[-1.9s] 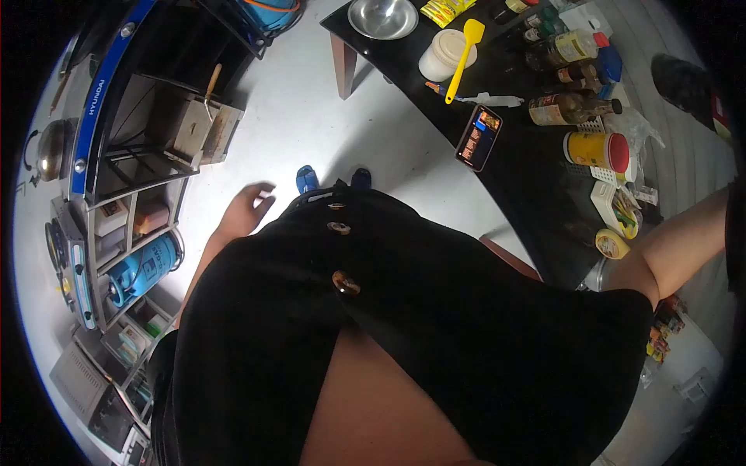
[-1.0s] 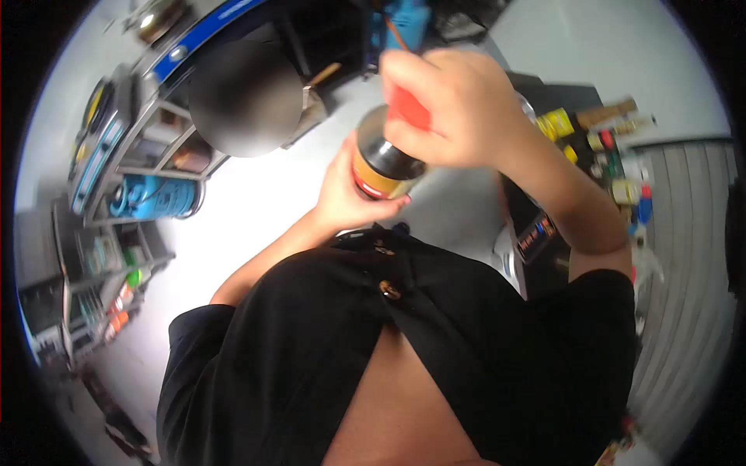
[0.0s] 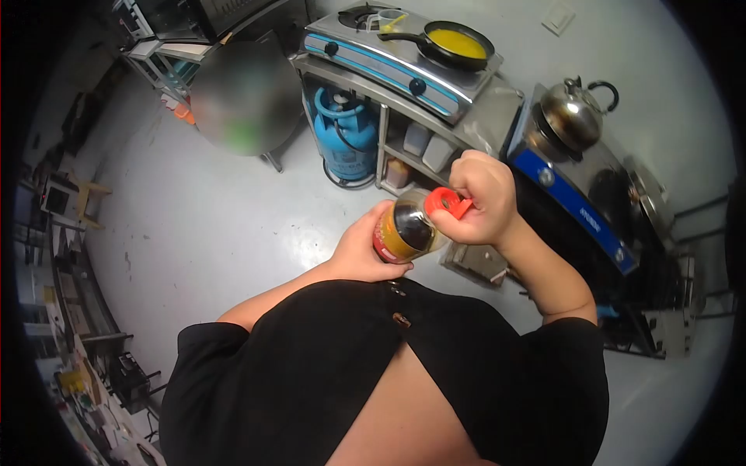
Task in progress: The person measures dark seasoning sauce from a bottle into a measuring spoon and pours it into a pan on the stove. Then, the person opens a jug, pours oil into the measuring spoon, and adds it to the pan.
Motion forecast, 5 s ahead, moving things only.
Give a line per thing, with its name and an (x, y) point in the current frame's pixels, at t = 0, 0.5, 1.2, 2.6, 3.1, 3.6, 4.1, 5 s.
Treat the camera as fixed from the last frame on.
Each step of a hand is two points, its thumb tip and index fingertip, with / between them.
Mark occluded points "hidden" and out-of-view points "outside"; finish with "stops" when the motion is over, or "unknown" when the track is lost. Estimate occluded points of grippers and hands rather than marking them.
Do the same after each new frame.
dark sauce bottle with red cap: (408, 228) (349, 79) (328, 11) (397, 0) (406, 9) (406, 13) stops
yellow measuring spoon: (393, 23) (393, 23) (395, 16) (453, 5) (462, 14) (460, 20) (460, 22) (459, 32)
left hand: (407, 265)/(398, 206) (371, 98)/(339, 71) (319, 20)/(333, 9) outside/(399, 11) outside/(404, 20) outside/(403, 23) outside/(403, 24) (389, 5)/(406, 25)
right hand: (435, 214)/(458, 195) (417, 13)/(421, 1) (406, 6)/(401, 8) (469, 4)/(468, 8) (473, 12)/(475, 17) (471, 18)/(473, 23) (471, 19)/(473, 24) (471, 32)/(473, 34)

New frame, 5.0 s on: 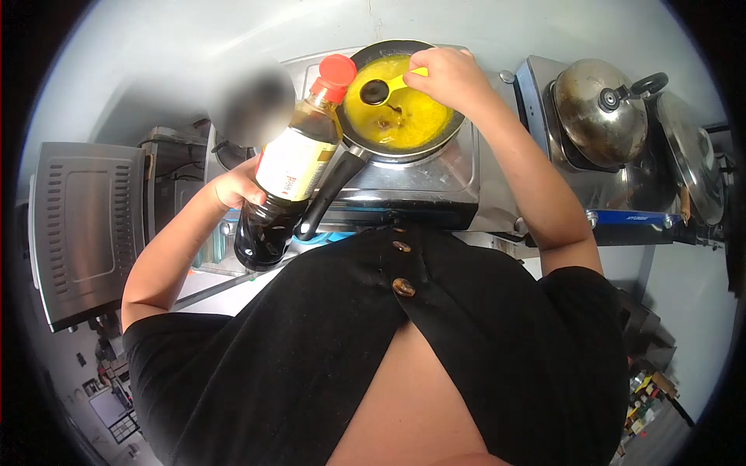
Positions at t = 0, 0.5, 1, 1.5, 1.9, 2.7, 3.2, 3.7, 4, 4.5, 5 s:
left hand: (256, 204)/(305, 161) (254, 199)/(304, 165) (256, 193)/(307, 171) (257, 191)/(307, 173) (256, 191)/(307, 172) (262, 197)/(307, 165) (262, 189)/(307, 166) (262, 185)/(306, 169) (264, 183)/(308, 168) (264, 196)/(307, 161) (264, 190)/(309, 165)

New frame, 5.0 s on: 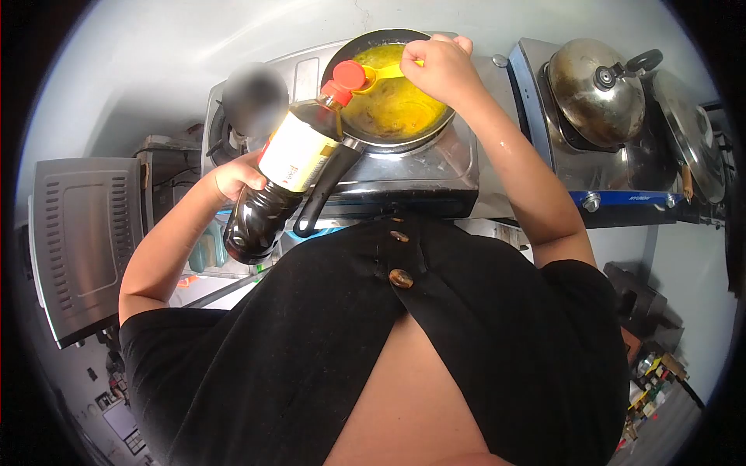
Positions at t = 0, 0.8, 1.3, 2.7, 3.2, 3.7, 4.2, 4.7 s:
right hand: (404, 62)/(406, 65) (402, 70)/(406, 74) (404, 73)/(407, 72) (405, 67)/(401, 74) (405, 68)/(403, 74) (403, 77)/(403, 72) (408, 70)/(412, 78) (409, 75)/(414, 87)

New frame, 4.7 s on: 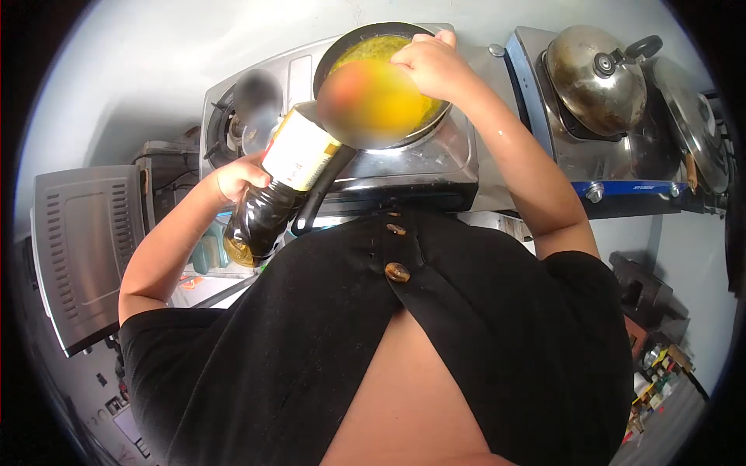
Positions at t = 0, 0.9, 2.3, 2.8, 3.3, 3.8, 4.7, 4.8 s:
right hand: (401, 68)/(408, 80) (403, 69)/(406, 81) (404, 63)/(405, 72) (402, 66)/(402, 73) (402, 59)/(396, 57) stops

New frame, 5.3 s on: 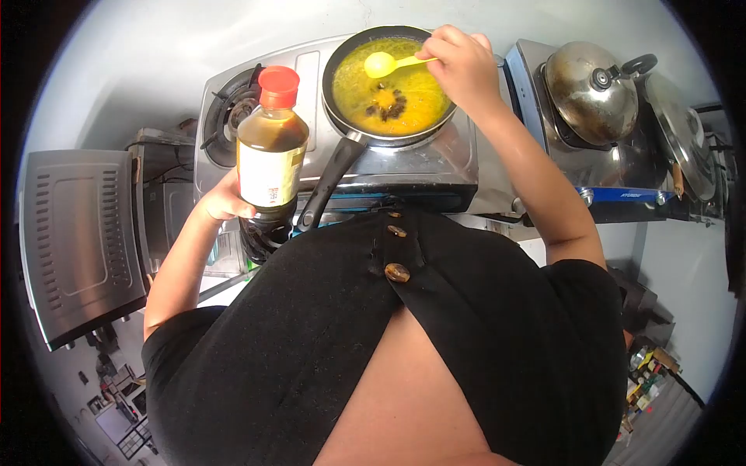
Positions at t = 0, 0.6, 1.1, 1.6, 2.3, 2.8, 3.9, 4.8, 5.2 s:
dark sauce bottle with red cap: (270, 165) (262, 178) (246, 185) (239, 209) (300, 286) (530, 406) (588, 449) (604, 432) (604, 431)
yellow measuring spoon: (394, 64) (447, 90) (462, 88) (289, 105) (279, 130) stops
left hand: (250, 217)/(281, 161) (240, 237)/(270, 174) (226, 244)/(249, 186) (213, 266)/(226, 206) (296, 359)/(283, 280) (501, 436)/(548, 414) (592, 396)/(596, 387) (553, 404)/(551, 400) (548, 408)/(546, 404)
right hand: (430, 60)/(424, 58) (479, 103)/(469, 96) (482, 111)/(477, 104) (287, 107)/(281, 90) (294, 353)/(234, 346) outside/(570, 465) (593, 456)/(595, 458) (613, 439)/(609, 443) (613, 439)/(609, 443)

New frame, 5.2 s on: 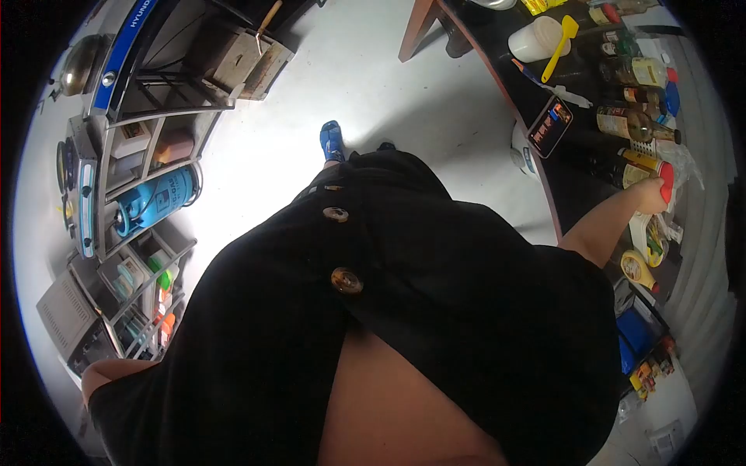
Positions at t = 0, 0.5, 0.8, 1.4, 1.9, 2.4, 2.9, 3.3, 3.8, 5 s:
plastic oil jug with white cap: (174, 147) (174, 147) (174, 147) (174, 147) (174, 147) (174, 147) (172, 161) (171, 174) (169, 192) (58, 168)
left hand: (341, 188)/(334, 186) (258, 233)/(254, 232) (246, 233)/(248, 233) (209, 270)/(216, 270) (215, 246)/(220, 246) (160, 167)/(156, 172) (161, 149)/(161, 153) (164, 154)/(166, 157) (154, 199)/(156, 199) (46, 183)/(44, 172)
right hand: (658, 179)/(658, 196) (651, 187)/(655, 219) (633, 160)/(651, 192) (285, 132)/(277, 107) (240, 134)/(234, 120) (194, 99)/(196, 94) (241, 172)/(243, 170) (238, 178)/(241, 168) (219, 133)/(222, 128) (39, 200)/(33, 183)

